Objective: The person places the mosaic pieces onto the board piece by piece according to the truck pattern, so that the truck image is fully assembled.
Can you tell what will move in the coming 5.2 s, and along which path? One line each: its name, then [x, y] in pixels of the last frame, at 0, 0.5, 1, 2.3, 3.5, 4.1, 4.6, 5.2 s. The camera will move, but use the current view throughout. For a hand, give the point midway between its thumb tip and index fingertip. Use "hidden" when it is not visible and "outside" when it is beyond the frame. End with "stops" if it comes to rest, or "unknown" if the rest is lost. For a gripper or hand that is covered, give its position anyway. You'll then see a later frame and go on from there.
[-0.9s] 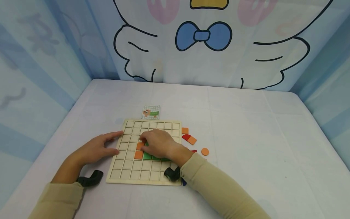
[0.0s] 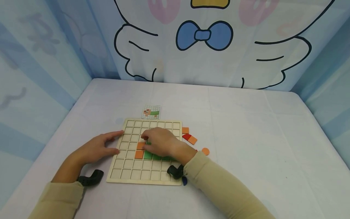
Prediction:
orange square tile: [192, 140] [192, 140] hidden [192, 140] [194, 141] [193, 142] [187, 140] [175, 139]
right hand: [143, 142] [150, 139] [166, 134] [192, 138] [198, 139] [196, 141] [189, 140] [176, 138]

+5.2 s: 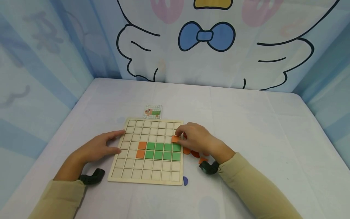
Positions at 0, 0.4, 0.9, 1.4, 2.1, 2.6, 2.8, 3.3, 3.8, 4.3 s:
orange square tile: [176, 139] [167, 139] [157, 139] [151, 138] [147, 138] [145, 138] stops
right hand: [178, 139] [169, 137] [158, 136] [153, 136] [150, 135] [147, 135] stops

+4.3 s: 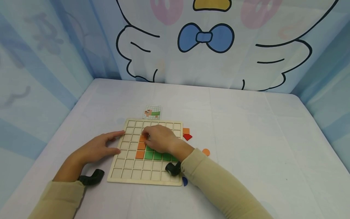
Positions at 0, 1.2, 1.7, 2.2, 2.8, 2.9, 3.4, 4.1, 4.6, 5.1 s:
right hand: [145, 138] [164, 135] [181, 135] [189, 135] stops

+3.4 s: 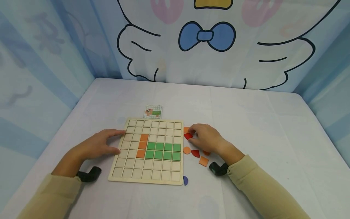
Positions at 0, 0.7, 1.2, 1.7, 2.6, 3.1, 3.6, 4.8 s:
red quarter-circle tile: [188, 136] [189, 136] [190, 136] [190, 137] [190, 136] [190, 136] [171, 132] [139, 137]
right hand: [189, 136] [189, 135] [190, 135] [191, 135] [191, 136] [191, 134] [173, 131] [140, 134]

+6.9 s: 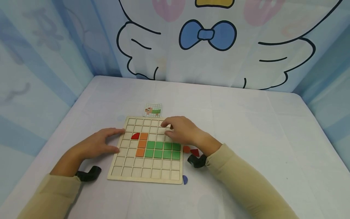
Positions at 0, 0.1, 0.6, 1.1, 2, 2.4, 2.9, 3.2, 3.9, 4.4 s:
red quarter-circle tile: [195, 152] [195, 152] [195, 152] [195, 152] [193, 146] [192, 142] [194, 145] [194, 143] stops
right hand: [164, 129] [168, 129] [184, 130] [191, 137] [192, 144] [192, 141] [192, 140] [194, 142] stops

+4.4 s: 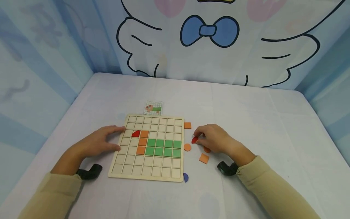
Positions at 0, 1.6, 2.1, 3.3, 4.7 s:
red quarter-circle tile: [195, 140] [194, 139] [193, 139] [138, 137] [124, 141]
right hand: [196, 139] [196, 139] [194, 137] [140, 137] [127, 141]

